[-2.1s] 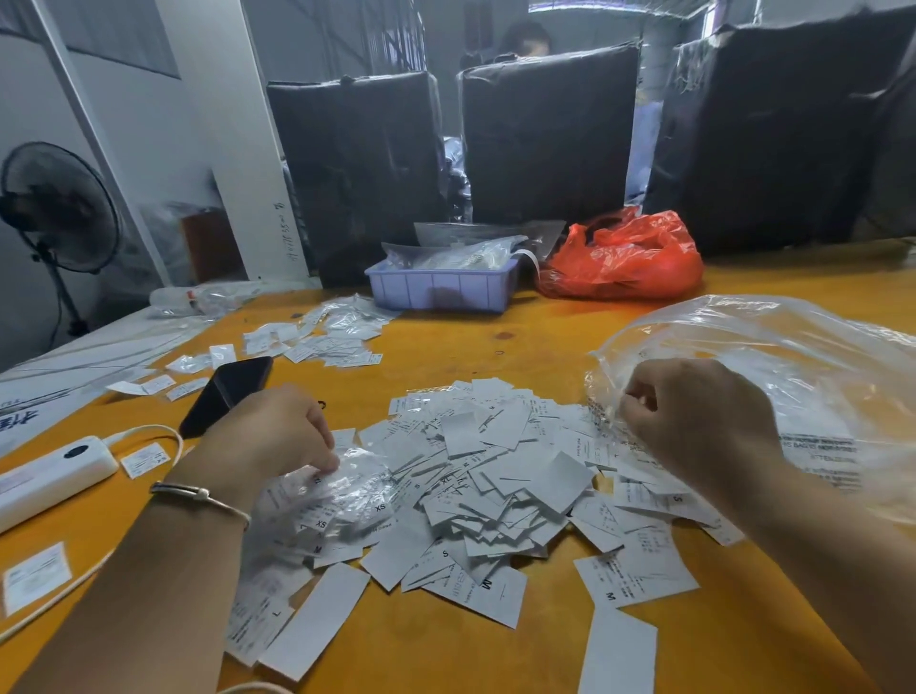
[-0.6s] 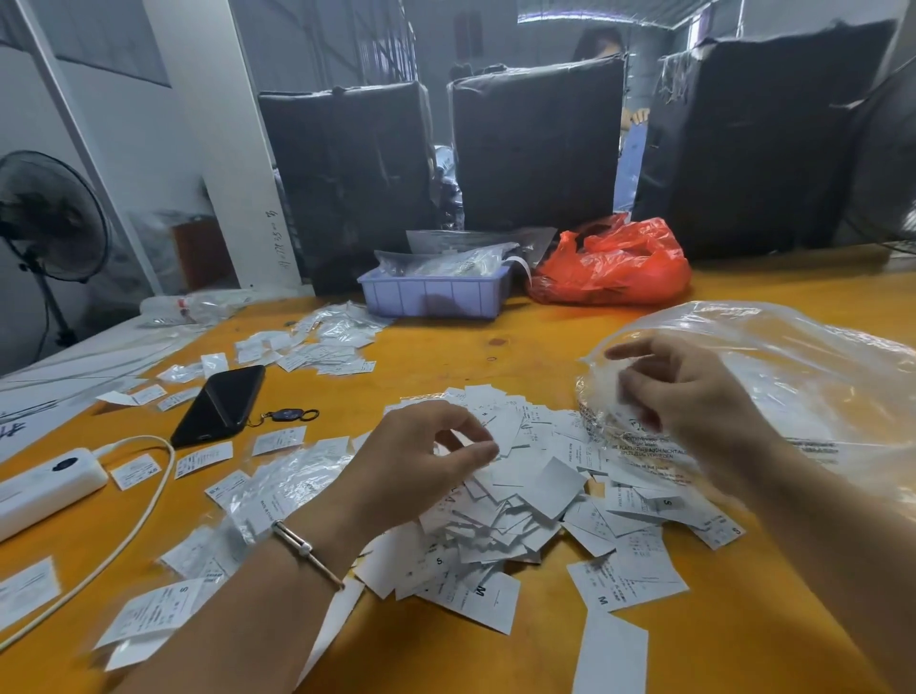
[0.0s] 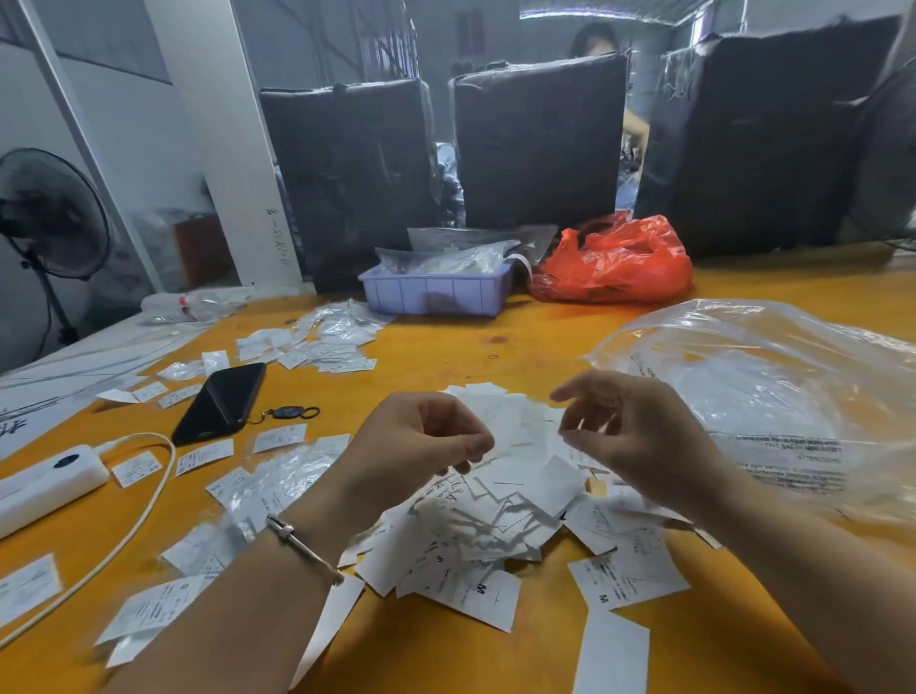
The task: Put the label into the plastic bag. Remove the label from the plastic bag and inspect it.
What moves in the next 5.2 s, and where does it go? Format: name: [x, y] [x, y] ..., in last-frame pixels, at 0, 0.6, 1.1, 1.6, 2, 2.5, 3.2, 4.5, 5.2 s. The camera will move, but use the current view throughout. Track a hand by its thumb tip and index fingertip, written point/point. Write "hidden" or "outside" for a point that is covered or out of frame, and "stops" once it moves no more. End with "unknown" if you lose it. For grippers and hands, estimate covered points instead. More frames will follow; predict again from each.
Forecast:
white printed paper label: [552, 485] [545, 430] [545, 416] [520, 424] [537, 390] [572, 381] [568, 428] [569, 368] [548, 407]
small clear plastic bag: [499, 434] [493, 442] [487, 456] [506, 435] [513, 450] [518, 452] [530, 471] [528, 455] [526, 457]
left hand: [490, 442]/[485, 446] [483, 432]/[471, 408] [501, 426]/[473, 431] [508, 451]/[492, 412] [504, 432]/[501, 441] [505, 430]/[498, 427] [518, 454]/[517, 453] [503, 436]/[502, 434] [504, 430]/[502, 425]
right hand: [562, 435]/[547, 402] [556, 428]/[549, 438] [552, 431]/[521, 380] [528, 436]/[520, 448] [533, 428]/[526, 420] [566, 401]/[562, 340] [583, 427]/[562, 428] [574, 377]/[574, 347] [552, 407]/[542, 383]

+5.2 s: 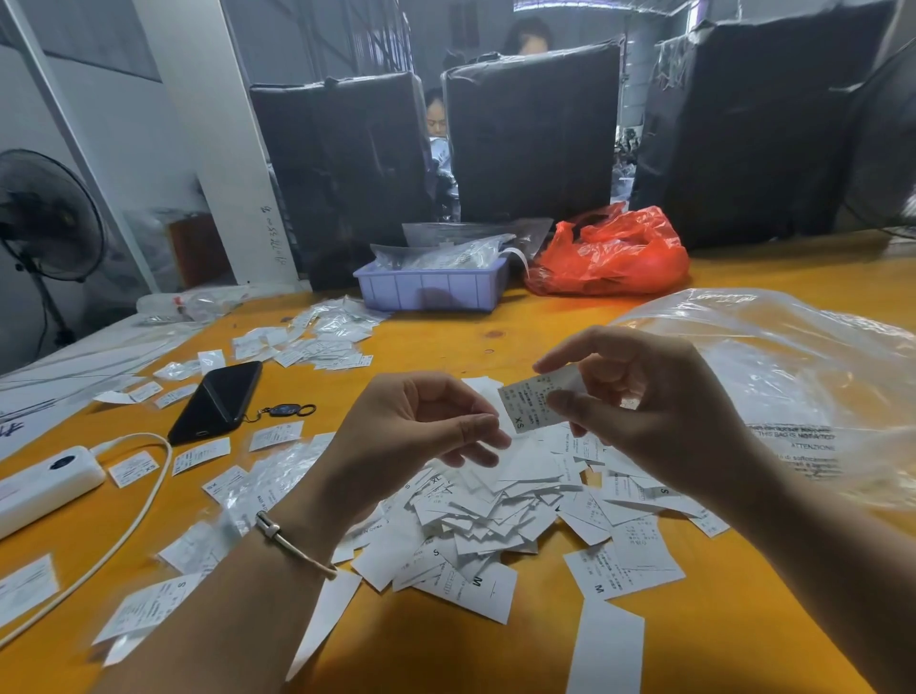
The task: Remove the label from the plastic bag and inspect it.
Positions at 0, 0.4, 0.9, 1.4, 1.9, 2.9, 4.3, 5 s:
white printed paper label: [541, 399] [517, 437] [483, 460] [328, 483] hidden hidden hidden hidden
small clear plastic bag: [520, 449] [514, 444] [483, 460] [328, 483] hidden hidden hidden hidden
white paper label marked M: hidden hidden hidden [451, 431] [451, 431] [490, 425] [557, 377] [523, 409]
small clear plastic bag: hidden hidden hidden hidden hidden hidden [495, 410] [493, 383]
left hand: [497, 422]/[496, 418] [513, 438]/[510, 437] [503, 428]/[507, 425] [353, 445]/[352, 462] [413, 436]/[408, 418] [476, 417]/[485, 411] [499, 413]/[487, 366] [500, 397]/[504, 375]
right hand: [545, 399]/[535, 375] [523, 431]/[517, 389] [515, 418]/[502, 421] [638, 359]/[640, 382] [687, 408]/[693, 409] [677, 338]/[669, 345] [586, 376]/[550, 371] [527, 409]/[524, 423]

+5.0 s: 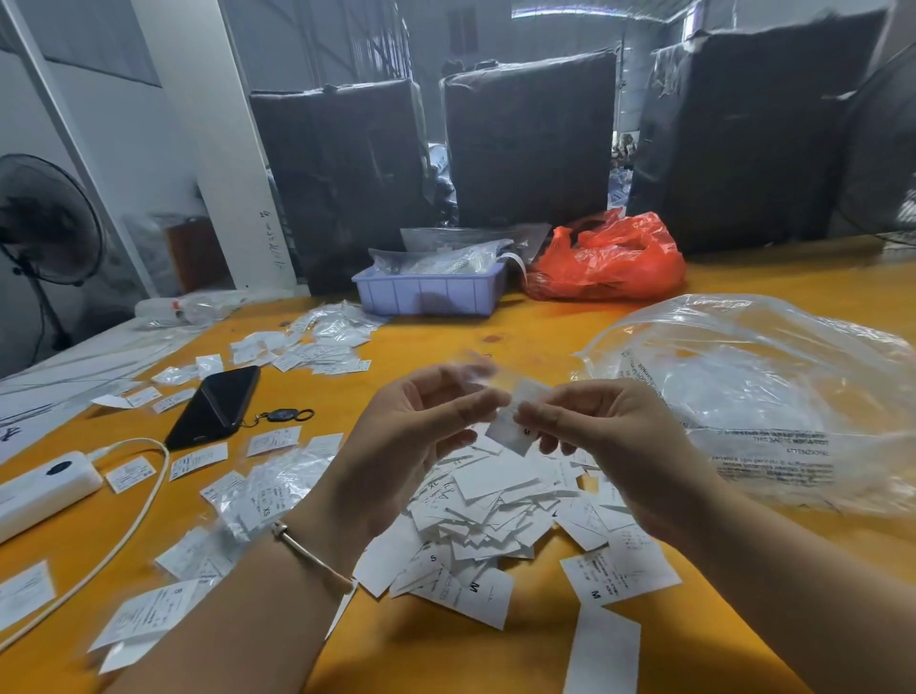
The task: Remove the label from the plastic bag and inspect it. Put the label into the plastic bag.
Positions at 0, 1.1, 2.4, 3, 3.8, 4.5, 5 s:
white paper label marked M: [520, 415] [557, 354] [517, 408] [522, 425] [437, 462] hidden hidden
small clear plastic bag: [490, 389] [521, 432] [516, 447] [521, 431] [438, 462] hidden hidden
left hand: [497, 403]/[500, 381] [525, 460]/[516, 460] [515, 433]/[522, 446] [523, 440]/[530, 446] [449, 429]/[462, 432] [324, 461]/[329, 458] [507, 492]/[493, 448]
right hand: [524, 415]/[520, 429] [574, 364]/[575, 351] [537, 394]/[516, 363] [542, 395]/[531, 388] [576, 388]/[579, 393] [700, 407]/[695, 415] [672, 396]/[687, 387]

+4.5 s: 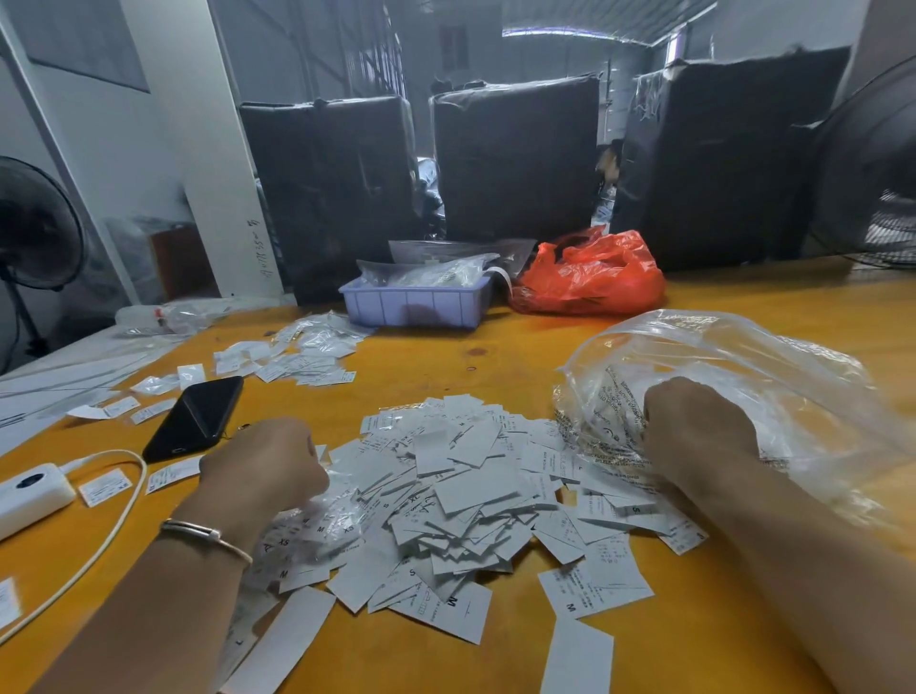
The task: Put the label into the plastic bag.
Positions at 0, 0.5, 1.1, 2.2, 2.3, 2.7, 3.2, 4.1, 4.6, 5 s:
white paper label marked L: [477, 486] [477, 486] [464, 452] [514, 443] [505, 436] [572, 374] [505, 431] [521, 395] [530, 383] [513, 396]
small clear plastic bag: hidden hidden hidden [495, 434] [486, 431] [473, 424] [478, 417] [499, 474] stops
left hand: [305, 474]/[310, 471] [486, 505]/[474, 461] [444, 456]/[446, 459] [492, 443]/[490, 463] [486, 437]/[486, 453] [483, 442]/[472, 450] [498, 457]/[472, 383] [496, 473]/[484, 473] [491, 466]/[487, 460] [496, 472]/[490, 461]
right hand: [674, 421]/[669, 430] [648, 411]/[662, 402] [653, 366]/[646, 383] [525, 383]/[530, 407] [532, 375]/[520, 416] [591, 353]/[599, 347] [504, 430]/[504, 430] [526, 397]/[537, 363] [543, 382]/[566, 304] [534, 386]/[538, 356]

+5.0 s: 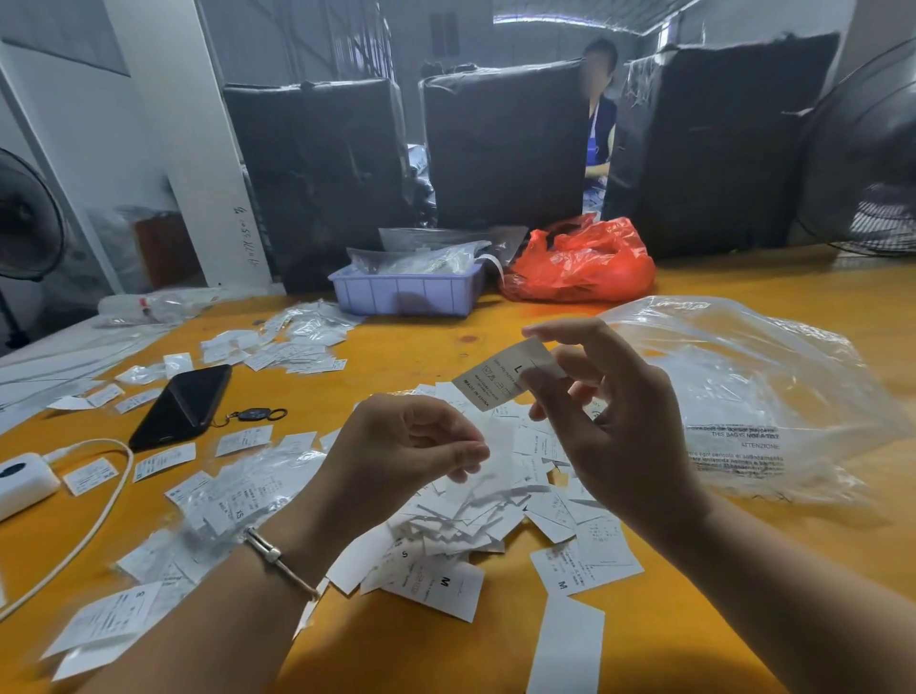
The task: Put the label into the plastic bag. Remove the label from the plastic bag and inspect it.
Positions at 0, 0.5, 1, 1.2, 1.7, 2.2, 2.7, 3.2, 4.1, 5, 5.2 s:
white paper label marked L: [505, 373] [519, 371] [496, 387] [498, 408] [548, 331] [517, 359] [518, 359] [496, 386] [524, 405] [451, 452] [449, 443]
small clear plastic bag: [491, 451] [490, 440] [484, 438] [482, 432] [478, 430] [478, 427] [486, 432] [493, 434] [508, 432] [451, 452] [449, 443]
left hand: [488, 453]/[482, 443] [478, 442]/[473, 431] [479, 427]/[465, 417] [476, 417]/[480, 414] [473, 418]/[473, 395] [471, 417]/[468, 391] [478, 422]/[475, 396] [480, 425]/[481, 416] [478, 419]/[488, 422] [474, 412]/[478, 410] [468, 399]/[471, 408]
right hand: [526, 366]/[530, 335] [538, 364]/[540, 351] [512, 393]/[495, 386] [494, 411]/[494, 415] [559, 343]/[547, 322] [531, 351]/[541, 304] [529, 348]/[539, 349] [518, 370]/[521, 365] [539, 392]/[540, 401] [487, 412]/[477, 406] [481, 432]/[485, 416]

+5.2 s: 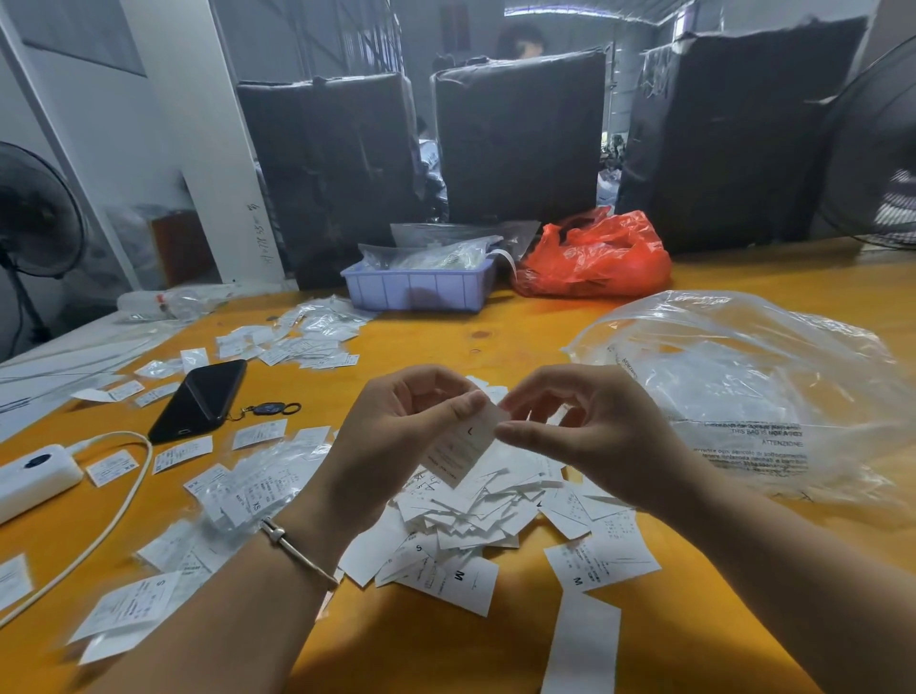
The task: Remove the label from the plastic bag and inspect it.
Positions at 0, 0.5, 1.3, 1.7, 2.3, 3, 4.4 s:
white paper label marked L: [464, 438] [342, 461] hidden hidden hidden hidden hidden
small clear plastic bag: [464, 438] [342, 461] hidden hidden hidden hidden hidden
white printed paper label: hidden [475, 465] [475, 465] [475, 465] [475, 465] hidden [519, 392]
small clear plastic bag: hidden hidden hidden hidden [514, 409] [502, 428] [464, 409]
left hand: [483, 393]/[486, 403] [361, 409]/[352, 431] [432, 420]/[432, 432] [443, 425]/[446, 435] [505, 405]/[492, 354] [500, 431]/[495, 441] [455, 422]/[462, 404]
right hand: [496, 427]/[500, 412] [622, 373]/[619, 387] [674, 372]/[681, 394] [629, 361]/[659, 377] [521, 398]/[522, 376] [501, 412]/[508, 378] [535, 391]/[557, 381]

